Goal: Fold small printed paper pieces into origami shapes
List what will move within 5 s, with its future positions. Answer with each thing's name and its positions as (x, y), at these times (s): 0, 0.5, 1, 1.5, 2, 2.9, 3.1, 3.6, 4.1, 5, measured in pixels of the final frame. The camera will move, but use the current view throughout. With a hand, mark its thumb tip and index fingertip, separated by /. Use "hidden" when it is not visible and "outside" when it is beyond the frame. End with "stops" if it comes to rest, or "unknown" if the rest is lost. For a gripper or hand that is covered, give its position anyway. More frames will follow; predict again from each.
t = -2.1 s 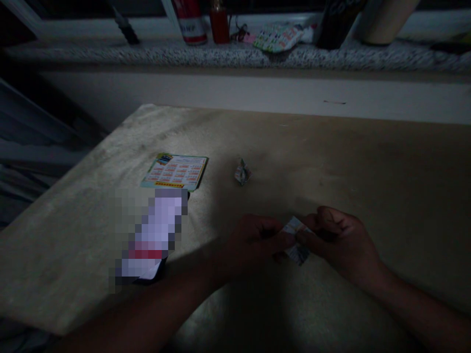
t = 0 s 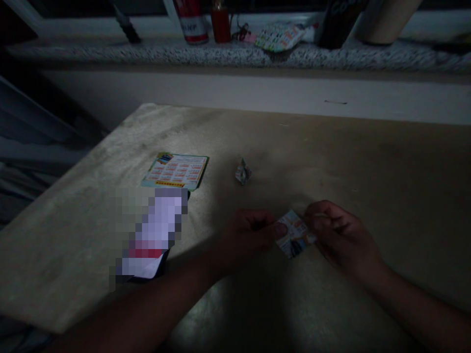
small folded printed paper: (294, 234) (291, 249) (300, 240) (294, 223) (298, 222) (299, 228) (300, 231) (299, 231) (296, 238) (300, 232)
left hand: (291, 230)/(277, 243) (294, 236)/(295, 248) (286, 244)/(290, 230) (281, 235)/(281, 227) (284, 235)/(286, 229) (289, 232)/(280, 245) (291, 236)/(271, 243) (290, 239)/(294, 236) (292, 248)/(306, 225) (292, 239)/(290, 239)
right hand: (309, 223)/(310, 222) (300, 236)/(299, 233) (304, 225)/(304, 214) (311, 235)/(312, 225) (314, 230)/(311, 225) (310, 228)/(318, 246) (310, 231)/(319, 249) (308, 233)/(316, 245) (306, 231)/(317, 241) (309, 245)/(305, 234)

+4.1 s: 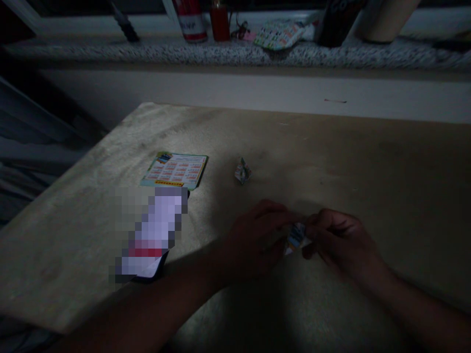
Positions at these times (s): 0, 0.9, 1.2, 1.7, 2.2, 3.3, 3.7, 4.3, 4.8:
left hand: (291, 247)/(305, 224) (292, 238)/(289, 238) (295, 245)/(293, 243) (295, 245)/(292, 245) (290, 248)/(295, 240) (289, 244)/(286, 244) (287, 243)/(287, 244) (286, 241)/(284, 243) (285, 236)/(288, 230)
right hand: (305, 230)/(316, 240) (308, 244)/(304, 233) (308, 243)/(306, 237) (310, 244)/(307, 241) (302, 245)/(297, 244) (303, 247)/(302, 250) (301, 245)/(302, 245) (303, 239)/(304, 240) (305, 234)/(303, 233)

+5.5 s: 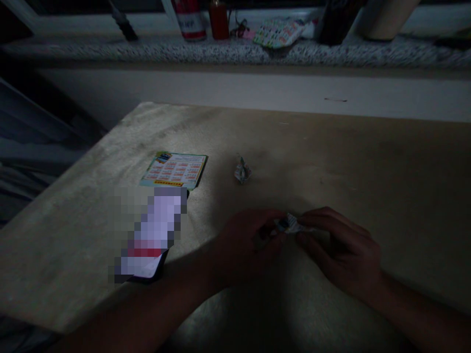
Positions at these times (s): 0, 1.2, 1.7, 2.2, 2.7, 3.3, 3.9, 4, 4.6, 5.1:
small folded printed paper: (288, 226) (290, 224) (291, 225) (289, 234) (294, 237) (295, 244) (292, 244) (295, 247) (295, 233) (295, 230)
left hand: (284, 239)/(287, 221) (289, 238)/(295, 219) (283, 237)/(290, 215) (280, 242)/(279, 232) (285, 245)/(280, 238) (290, 251)/(283, 247) (282, 257)/(291, 231) (282, 257)/(296, 241) (289, 251)/(298, 240) (293, 242)/(295, 240)
right hand: (301, 236)/(298, 225) (302, 240)/(294, 227) (301, 239)/(287, 232) (302, 247)/(289, 245) (306, 245)/(299, 262) (307, 249)/(294, 263) (293, 259)/(287, 253) (293, 261)/(290, 258) (304, 245)/(297, 242) (301, 239)/(299, 236)

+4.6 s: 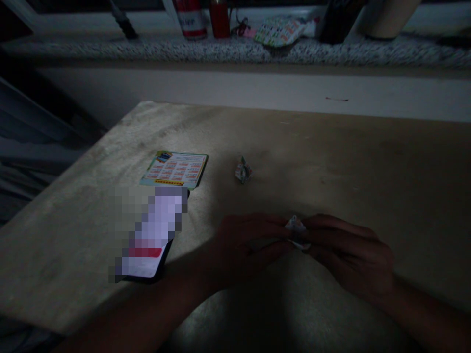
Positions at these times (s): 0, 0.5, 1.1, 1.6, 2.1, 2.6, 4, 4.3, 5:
small folded printed paper: (297, 232) (297, 230) (294, 230) (295, 236) (298, 236) (295, 244) (295, 246) (294, 249) (290, 252)
left hand: (291, 250)/(300, 240) (295, 242)/(297, 240) (300, 244)/(296, 225) (299, 241)/(301, 235) (299, 243)/(300, 240) (294, 237)/(295, 240) (291, 238)/(293, 243) (293, 239)/(293, 248) (294, 246)/(289, 254)
right hand: (306, 245)/(299, 241) (303, 239)/(301, 236) (302, 240)/(304, 242) (301, 240)/(305, 245) (301, 243)/(305, 251) (296, 244)/(296, 246) (292, 248)/(303, 265) (297, 254)/(310, 273) (294, 246)/(302, 254)

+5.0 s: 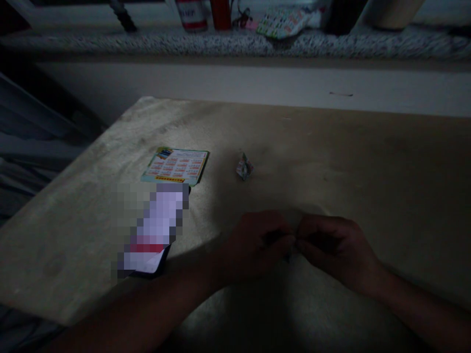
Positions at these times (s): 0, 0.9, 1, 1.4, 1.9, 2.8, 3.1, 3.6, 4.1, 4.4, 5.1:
small folded printed paper: (292, 249) (289, 252) (289, 250) (294, 251) (303, 260) (292, 232) (296, 245) (302, 251) (302, 259) (301, 264) (301, 270)
left hand: (296, 243)/(291, 251) (298, 238)/(288, 248) (297, 237)/(287, 246) (299, 235)/(290, 243) (300, 250)/(283, 265) (284, 219)/(281, 235) (290, 230)/(283, 242) (305, 270)/(285, 266) (310, 266)/(301, 292) (305, 264)/(301, 287) (308, 267)/(315, 299)
right hand: (296, 244)/(304, 252) (296, 243)/(314, 262) (296, 243)/(317, 264) (301, 245)/(318, 269) (304, 249)/(319, 272) (308, 229)/(303, 240) (300, 245)/(289, 234) (297, 267)/(311, 278) (303, 278)/(305, 286) (299, 276)/(300, 286) (297, 283)/(297, 291)

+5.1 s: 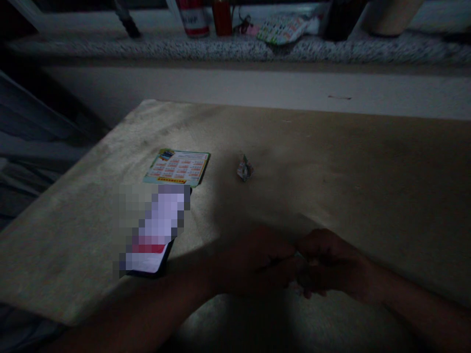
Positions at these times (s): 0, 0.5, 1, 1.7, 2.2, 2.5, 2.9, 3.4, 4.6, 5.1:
small folded printed paper: (300, 270) (296, 265) (295, 262) (294, 266) (297, 240) (297, 242) (298, 237) (298, 234) (298, 247) (298, 244)
left hand: (306, 266)/(314, 298) (307, 255)/(304, 285) (306, 250)/(305, 281) (307, 252)/(302, 285) (310, 260)/(311, 277) (312, 263)/(313, 279) (312, 266)/(303, 286) (305, 258)/(297, 276) (300, 250)/(292, 270) (306, 254)/(306, 274)
right hand: (295, 282)/(296, 290) (292, 271)/(305, 292) (290, 271)/(301, 283) (293, 276)/(301, 286) (298, 246)/(297, 265) (299, 249)/(302, 272) (298, 242)/(303, 263) (296, 242)/(299, 260) (297, 256)/(300, 271) (300, 251)/(305, 271)

